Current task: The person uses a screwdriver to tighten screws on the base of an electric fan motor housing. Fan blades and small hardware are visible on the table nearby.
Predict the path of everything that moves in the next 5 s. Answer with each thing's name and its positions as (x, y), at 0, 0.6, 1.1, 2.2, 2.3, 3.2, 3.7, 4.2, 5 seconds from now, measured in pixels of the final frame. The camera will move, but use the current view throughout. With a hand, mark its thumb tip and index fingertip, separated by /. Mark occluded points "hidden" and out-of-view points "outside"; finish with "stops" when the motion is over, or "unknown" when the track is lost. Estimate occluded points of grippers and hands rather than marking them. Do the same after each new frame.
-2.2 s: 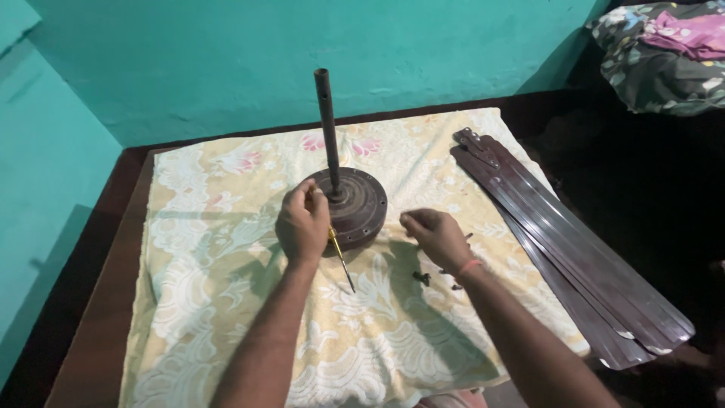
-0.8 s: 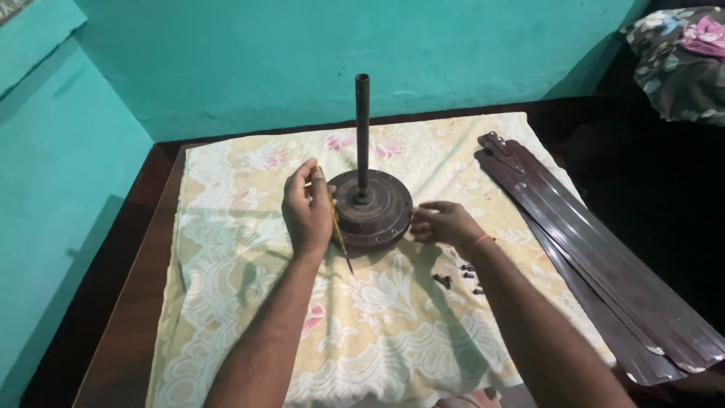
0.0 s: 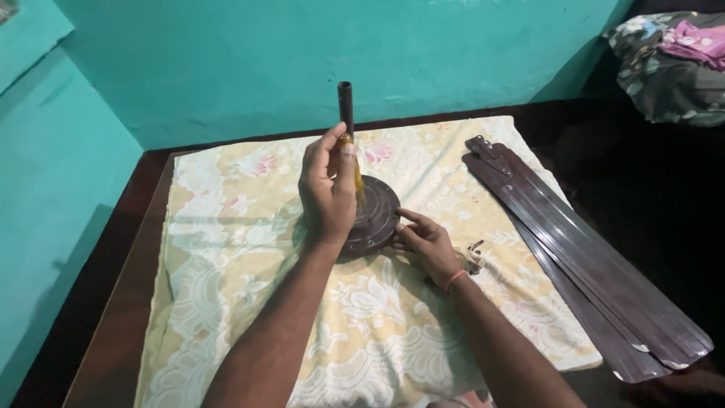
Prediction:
yellow-handled screwdriver: (357, 179) (387, 177) (389, 178) (394, 181) stops
left hand: (347, 146)/(343, 125) (379, 145)/(376, 123) (379, 145)/(379, 124) (399, 150)/(397, 126) (398, 149)/(400, 124) (400, 148)/(400, 124) (399, 150)/(399, 128) (396, 145)/(400, 123) (394, 144)/(397, 123)

